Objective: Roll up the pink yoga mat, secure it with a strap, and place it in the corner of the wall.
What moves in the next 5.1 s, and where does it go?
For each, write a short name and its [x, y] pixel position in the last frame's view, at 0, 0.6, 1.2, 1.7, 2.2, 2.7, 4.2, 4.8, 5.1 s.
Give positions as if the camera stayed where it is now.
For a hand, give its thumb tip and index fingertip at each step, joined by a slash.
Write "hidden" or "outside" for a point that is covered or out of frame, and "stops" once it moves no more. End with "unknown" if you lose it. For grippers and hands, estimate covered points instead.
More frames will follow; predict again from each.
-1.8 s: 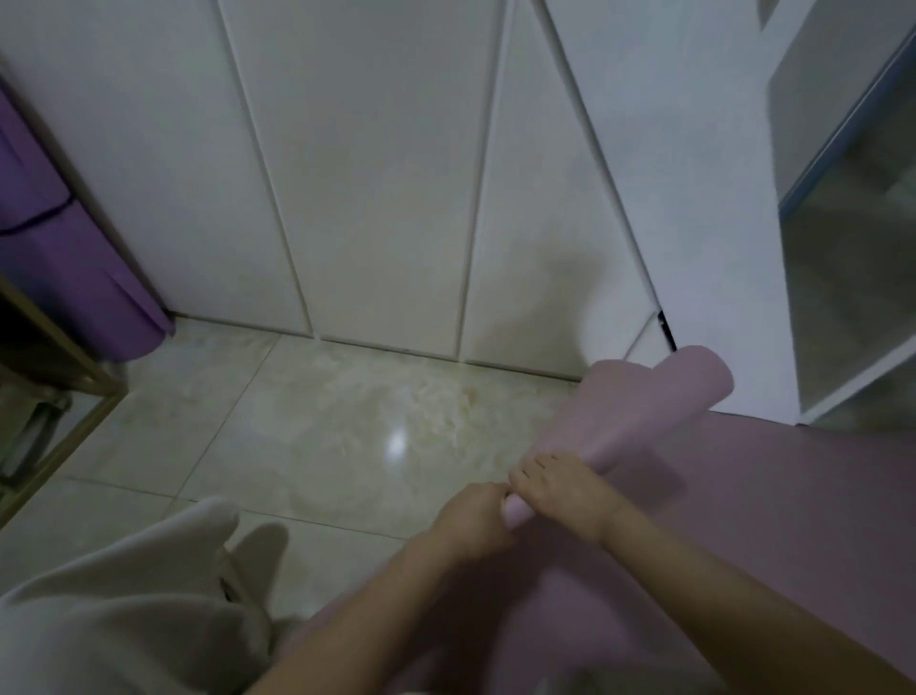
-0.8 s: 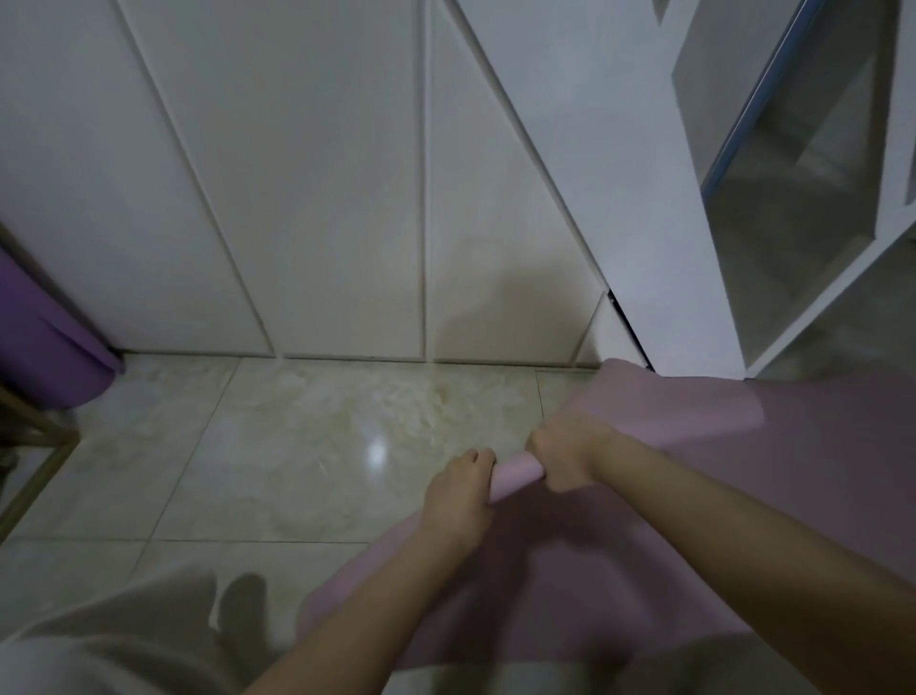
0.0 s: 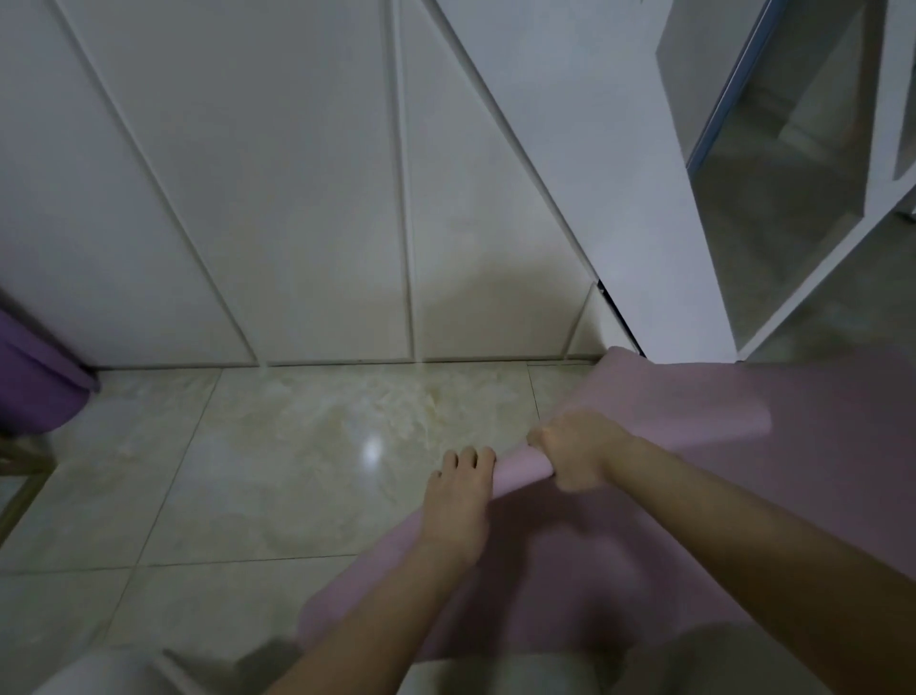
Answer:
pink yoga mat: [558, 516] [572, 458] [645, 374] [699, 279] [736, 37] outside outside outside outside
left hand: [473, 502]/[486, 465] [515, 475]/[535, 442] [550, 360]/[540, 342] [570, 248]/[582, 241] [503, 90]/[545, 19] outside outside outside outside
right hand: [556, 463]/[539, 445] [569, 386]/[544, 380] [659, 334]/[634, 327] [717, 244]/[671, 204] [794, 4]/outside outside outside outside unknown

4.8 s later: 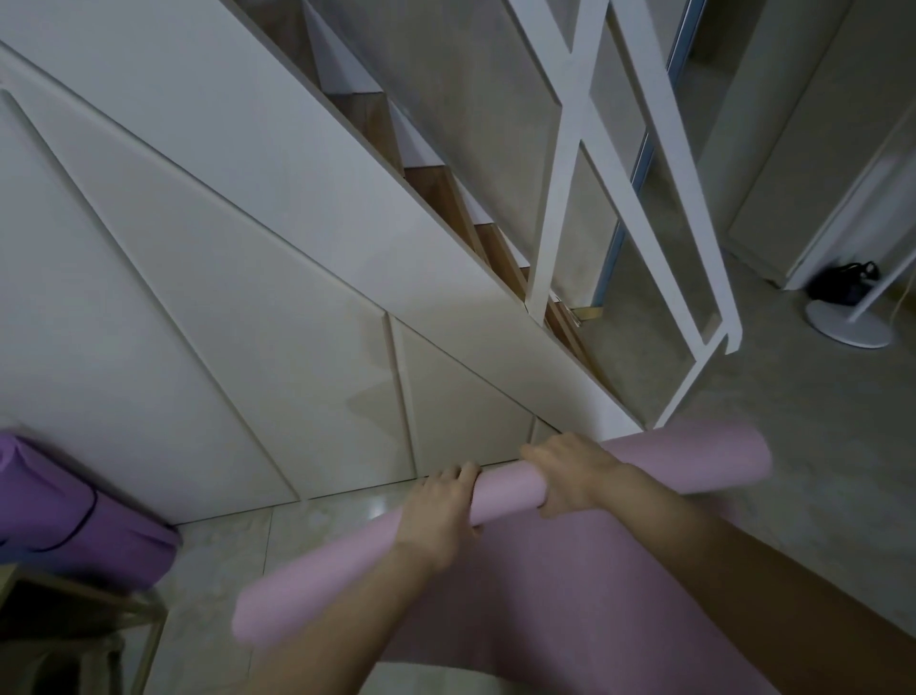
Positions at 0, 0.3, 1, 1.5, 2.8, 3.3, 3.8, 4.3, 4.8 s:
pink yoga mat: [512, 527] [519, 542] [516, 572] [518, 577] [517, 585] [521, 569] [514, 555] stops
left hand: [476, 514]/[476, 472] [485, 537]/[483, 494] [493, 580]/[485, 508] [496, 576]/[486, 521] [490, 567]/[480, 505] [500, 551]/[491, 484] [470, 582]/[471, 478] [483, 553]/[479, 487] [463, 557]/[476, 474]
right hand: [541, 497]/[532, 465] [554, 536]/[543, 496] [547, 561]/[540, 523] [551, 550]/[522, 495] [536, 571]/[530, 520] [533, 541]/[531, 489] [519, 539]/[524, 504] [525, 544]/[514, 475] [506, 523]/[522, 476]

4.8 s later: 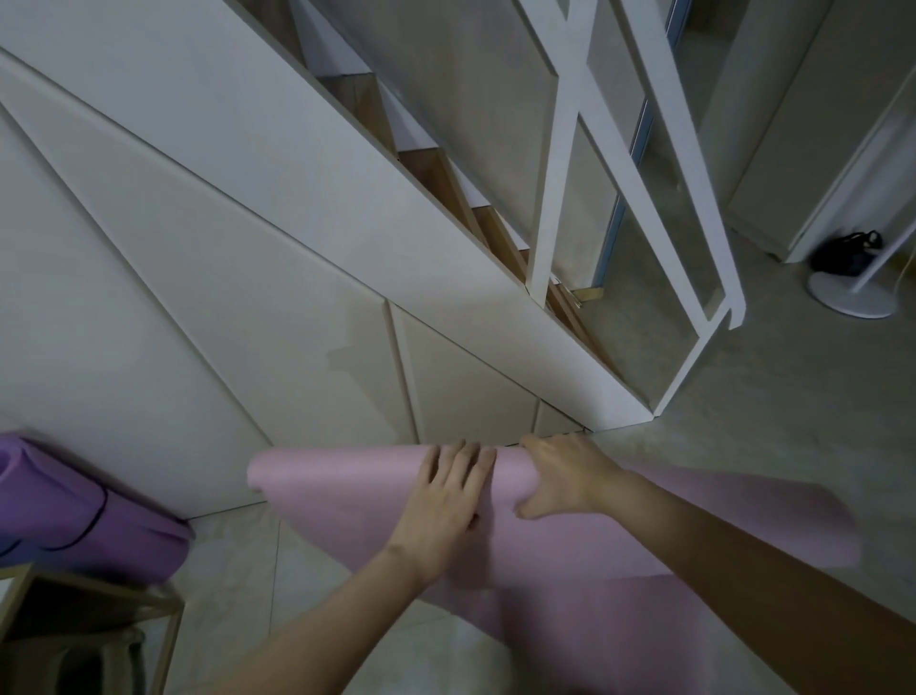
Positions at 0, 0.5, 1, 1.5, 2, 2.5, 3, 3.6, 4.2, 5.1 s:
pink yoga mat: [522, 533] [525, 552] [525, 553] [527, 551] [529, 571] [534, 543] [539, 550] [533, 553] [539, 559] [549, 559]
left hand: [475, 539]/[484, 457] [463, 544]/[475, 479] [484, 534]/[483, 469] [490, 605]/[480, 475] [499, 558]/[500, 487] [501, 547]/[500, 455] [487, 548]/[499, 474] [513, 548]/[514, 482] [496, 617]/[493, 488] [502, 555]/[518, 477]
right hand: [516, 505]/[530, 457] [497, 539]/[505, 513] [515, 524]/[517, 465] [518, 535]/[519, 495] [523, 564]/[510, 500] [534, 531]/[534, 477] [526, 536]/[523, 502] [548, 541]/[541, 479] [536, 543]/[519, 483] [555, 540]/[552, 472]

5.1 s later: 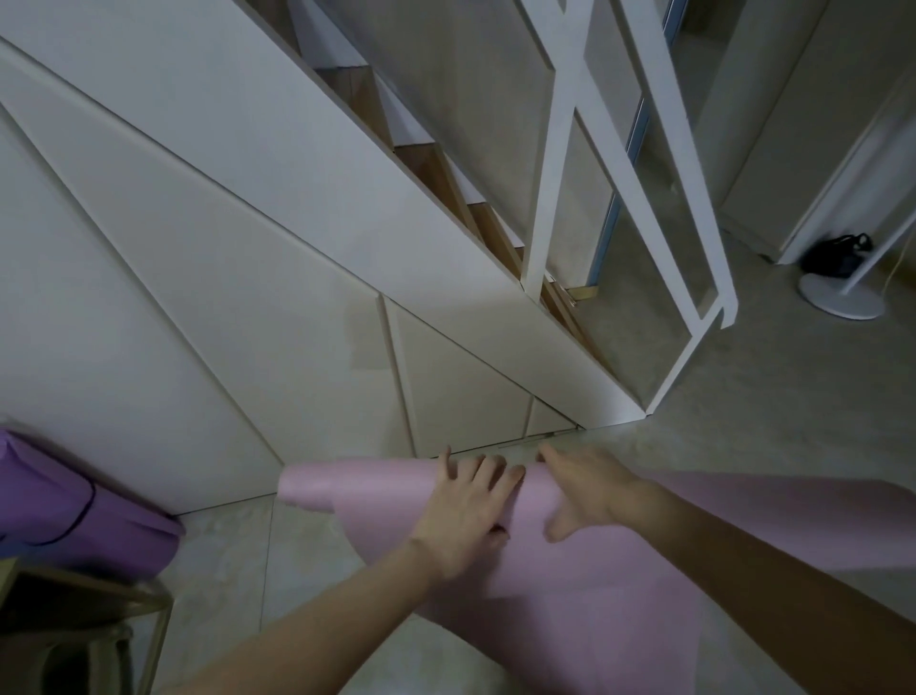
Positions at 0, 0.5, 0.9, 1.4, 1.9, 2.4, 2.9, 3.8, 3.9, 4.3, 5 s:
pink yoga mat: [541, 552] [533, 551] [532, 551] [549, 536] [552, 543] [547, 552] [565, 559] [581, 522] [581, 511] [560, 440] [464, 411]
left hand: [494, 547]/[511, 470] [486, 572]/[498, 469] [502, 551]/[516, 474] [511, 560]/[513, 480] [494, 546]/[508, 467] [524, 544]/[528, 464] [527, 568]/[537, 460] [506, 577]/[521, 449] [502, 548]/[524, 431] [470, 402]/[520, 354] [387, 401]/[460, 328]
right hand: [547, 532]/[545, 465] [535, 538]/[523, 486] [546, 556]/[527, 477] [551, 523]/[536, 456] [531, 533]/[522, 492] [557, 542]/[541, 467] [564, 551]/[529, 498] [570, 498]/[546, 435] [566, 488]/[542, 428] [548, 427]/[552, 348] [467, 399]/[476, 333]

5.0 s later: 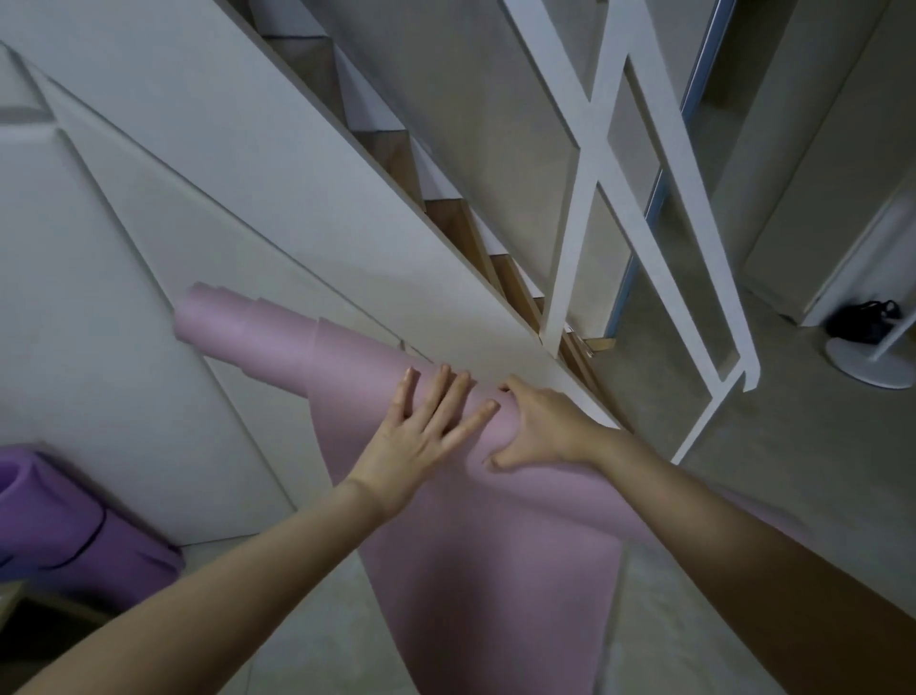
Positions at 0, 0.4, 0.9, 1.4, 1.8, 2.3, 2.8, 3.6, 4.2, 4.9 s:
pink yoga mat: [479, 473] [477, 471] [485, 512] [458, 546] [440, 535] [437, 525] [443, 529] [434, 503] [407, 467] [416, 480]
left hand: [403, 456]/[479, 390] [415, 465]/[452, 399] [410, 553]/[445, 437] [402, 504]/[461, 440] [420, 514]/[458, 436] [380, 545]/[455, 463] [417, 530]/[469, 457] [445, 463]/[383, 450] [426, 436]/[360, 434] [448, 510]/[398, 442]
right hand: [483, 461]/[495, 393] [475, 490]/[478, 398] [482, 501]/[483, 421] [461, 522]/[452, 474] [439, 536]/[459, 455] [451, 528]/[455, 456] [451, 551]/[457, 475] [436, 497]/[461, 432] [428, 477]/[434, 407] [414, 481]/[445, 408]

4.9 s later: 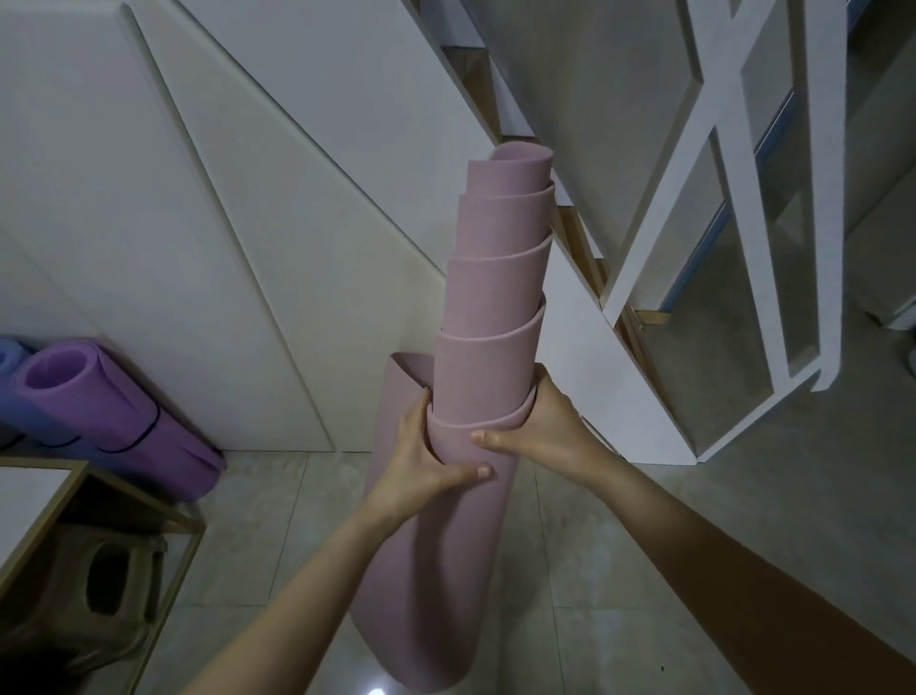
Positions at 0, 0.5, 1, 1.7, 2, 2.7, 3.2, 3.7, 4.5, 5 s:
pink yoga mat: [465, 437] [471, 431] [477, 484] [487, 529] [492, 569] [518, 629] [519, 669] [520, 679] [518, 662] [515, 661]
left hand: [497, 474]/[449, 394] [501, 476]/[444, 405] [455, 522]/[470, 468] [454, 517]/[463, 517] [504, 473]/[501, 470] [505, 550]/[512, 533] [483, 593]/[481, 571] [510, 607]/[506, 555] [514, 565]/[517, 557] [515, 575]/[518, 550]
right hand: [466, 438]/[504, 367] [467, 409]/[497, 332] [471, 508]/[496, 427] [498, 535]/[519, 477] [501, 570]/[519, 518] [513, 610]/[520, 546] [504, 634]/[501, 580] [517, 613]/[535, 586] [522, 592]/[524, 567] [558, 627]/[549, 588]

